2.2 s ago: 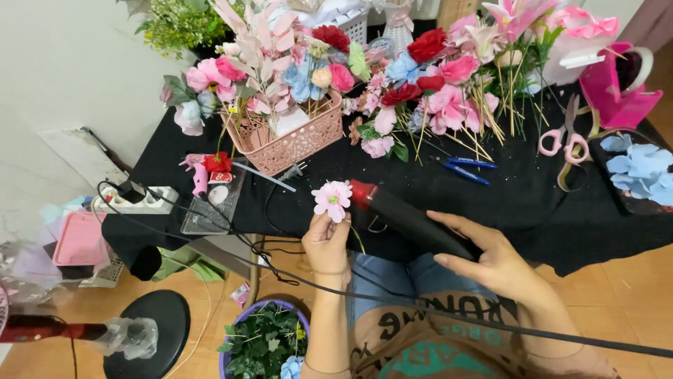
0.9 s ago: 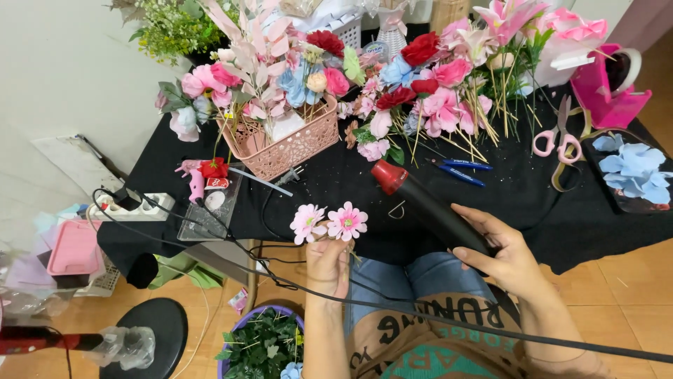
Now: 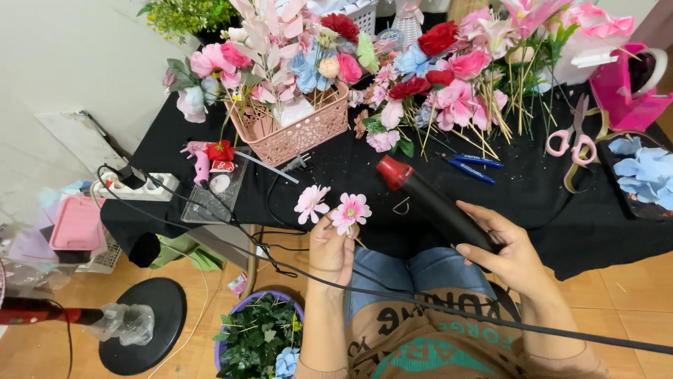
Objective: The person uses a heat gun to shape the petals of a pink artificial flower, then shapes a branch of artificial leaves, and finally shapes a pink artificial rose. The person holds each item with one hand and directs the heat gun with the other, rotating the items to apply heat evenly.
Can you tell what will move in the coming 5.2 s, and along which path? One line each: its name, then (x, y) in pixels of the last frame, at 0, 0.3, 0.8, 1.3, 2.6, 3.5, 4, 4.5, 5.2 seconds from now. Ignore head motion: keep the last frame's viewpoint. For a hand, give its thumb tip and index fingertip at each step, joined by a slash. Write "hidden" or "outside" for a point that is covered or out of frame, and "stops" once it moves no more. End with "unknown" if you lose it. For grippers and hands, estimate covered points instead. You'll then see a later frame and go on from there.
black heat gun with red nozzle: (437, 208) (438, 209) (434, 216) (436, 221) (444, 220) (439, 237) (406, 171) (396, 166) (396, 166)
pink artificial daisy sprig: (333, 213) (330, 213) (336, 220) (333, 216) (340, 218) (336, 216) (316, 191) (337, 189) (318, 193)
left hand: (350, 222)/(342, 215) (353, 225)/(340, 221) (354, 223)/(345, 218) (350, 219)/(338, 201) (351, 224)/(350, 214) (351, 221)/(342, 210) (336, 200)/(329, 196) (356, 190)/(342, 181) (339, 198)/(331, 193)
right hand: (461, 249)/(461, 204) (462, 251)/(462, 205) (458, 253)/(456, 208) (464, 258)/(459, 214) (476, 257)/(468, 215) (476, 273)/(465, 230) (418, 199)/(418, 167) (365, 223)/(365, 187) (458, 184)/(457, 177)

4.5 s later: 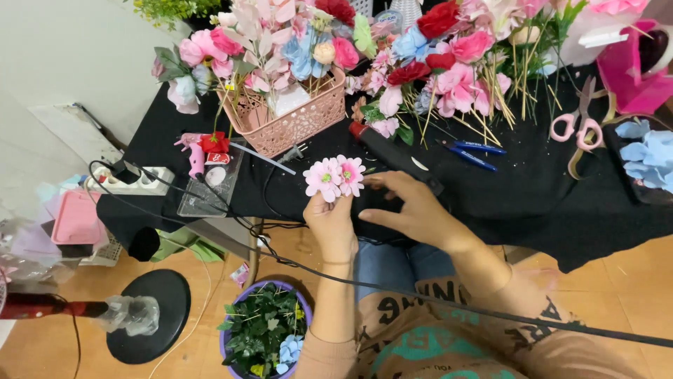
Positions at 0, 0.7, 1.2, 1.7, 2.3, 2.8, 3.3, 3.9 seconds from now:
pink artificial daisy sprig: (334, 181) (315, 185) (338, 185) (341, 183) (372, 198) (380, 199) (376, 208) (360, 200)
left hand: (353, 182)/(339, 173) (336, 190)/(328, 185) (359, 193)/(351, 188) (364, 190)/(357, 182) (373, 200)/(373, 195) (379, 219)/(373, 193) (380, 216)/(366, 197) (353, 210)/(352, 206)
right hand: (362, 216)/(363, 180) (458, 174)/(457, 167) (367, 221)/(371, 190) (386, 197)/(380, 201) (412, 196)/(408, 181) (396, 192)/(391, 171) (394, 208)/(387, 186) (413, 207)/(395, 204)

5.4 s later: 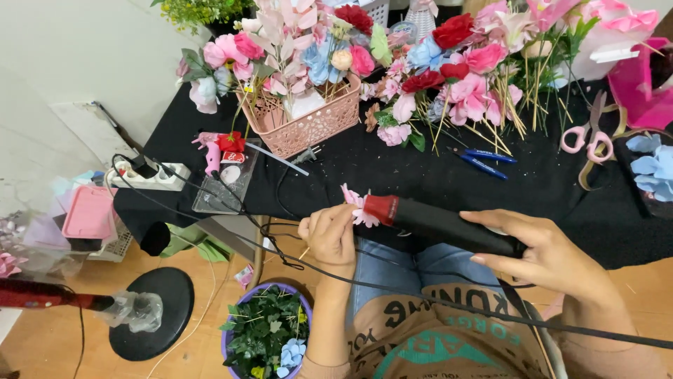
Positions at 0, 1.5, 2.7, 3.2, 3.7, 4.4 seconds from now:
black heat gun with red nozzle: (444, 225) (430, 223) (450, 228) (449, 236) stops
pink artificial daisy sprig: (356, 208) (348, 191) (352, 201) (360, 207) stops
left hand: (344, 215)/(357, 209) (351, 205)/(345, 198) (347, 210)/(346, 203) (356, 215)/(355, 207) stops
right hand: (479, 261)/(465, 215) (458, 257)/(450, 212) (480, 263)/(474, 217) (479, 270)/(475, 225) stops

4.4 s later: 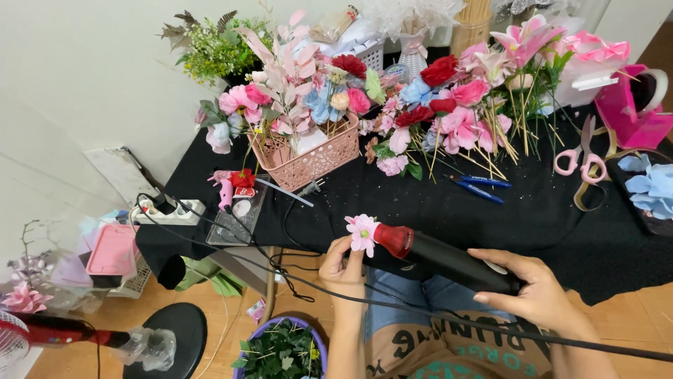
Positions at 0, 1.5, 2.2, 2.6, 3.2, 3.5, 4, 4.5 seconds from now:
black heat gun with red nozzle: (446, 261) (445, 238) (447, 249) (442, 258) (446, 254) (443, 253) (433, 271) (442, 260)
pink artificial daisy sprig: (362, 236) (364, 239) (349, 232) (351, 232) (351, 233) (351, 233) (346, 232) (345, 232)
left hand: (360, 243)/(358, 234) (356, 246)/(359, 241) (345, 243)/(343, 236) (352, 243)/(351, 238) (351, 243)/(345, 235) stops
right hand: (478, 295)/(474, 251) (480, 273)/(470, 229) (481, 285)/(474, 242) (476, 294)/(466, 251) (480, 292)/(476, 246) (476, 289)/(472, 246) (467, 304)/(456, 260) (476, 293)/(469, 251)

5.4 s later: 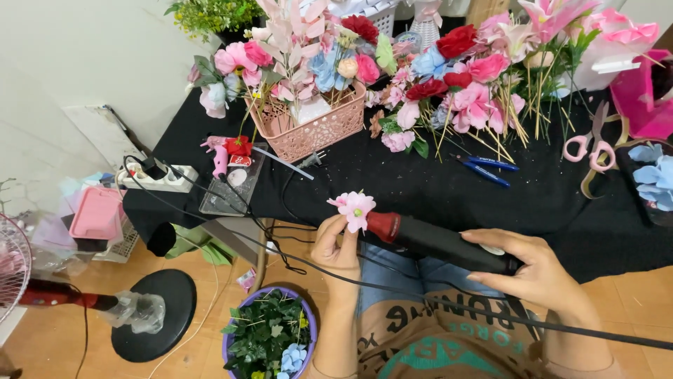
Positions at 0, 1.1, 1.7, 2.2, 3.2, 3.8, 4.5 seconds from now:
black heat gun with red nozzle: (442, 243) (461, 229) (451, 233) (449, 225) (436, 238) (437, 231) (433, 249)
pink artificial daisy sprig: (353, 212) (363, 216) (363, 212) (375, 222) (344, 204) (340, 204) (357, 208)
left hand: (353, 223)/(351, 213) (358, 223)/(358, 217) (364, 220)/(371, 217) (364, 225)/(370, 218) (345, 215)/(338, 209) (349, 214)/(337, 213) (361, 223)/(351, 216)
right hand: (472, 278)/(467, 236) (493, 269)/(493, 227) (482, 272)/(481, 229) (477, 263)/(473, 220) (467, 273)/(463, 233) (463, 268)/(463, 228) (463, 281)/(458, 240)

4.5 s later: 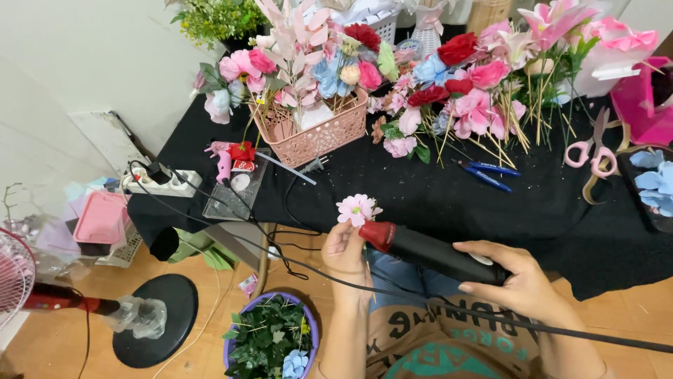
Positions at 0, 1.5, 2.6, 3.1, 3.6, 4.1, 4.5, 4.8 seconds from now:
black heat gun with red nozzle: (433, 254) (447, 251) (474, 241) (455, 233) (468, 226) (452, 227) (456, 243) (426, 243)
pink artificial daisy sprig: (357, 213) (355, 222) (375, 224) (368, 232) (355, 208) (361, 190) (342, 186) (349, 184)
left hand: (362, 228)/(352, 220) (354, 230)/(351, 224) (361, 231)/(369, 224) (363, 235)/(364, 226) (349, 215)/(349, 208) (352, 200)/(353, 192) (343, 199)/(334, 194) (351, 197)/(344, 192)
right hand: (463, 285)/(458, 244) (477, 286)/(475, 245) (510, 282)/(501, 236) (491, 270)/(481, 226) (503, 263)/(496, 222) (489, 266)/(482, 223) (489, 279)/(483, 237) (459, 278)/(454, 234)

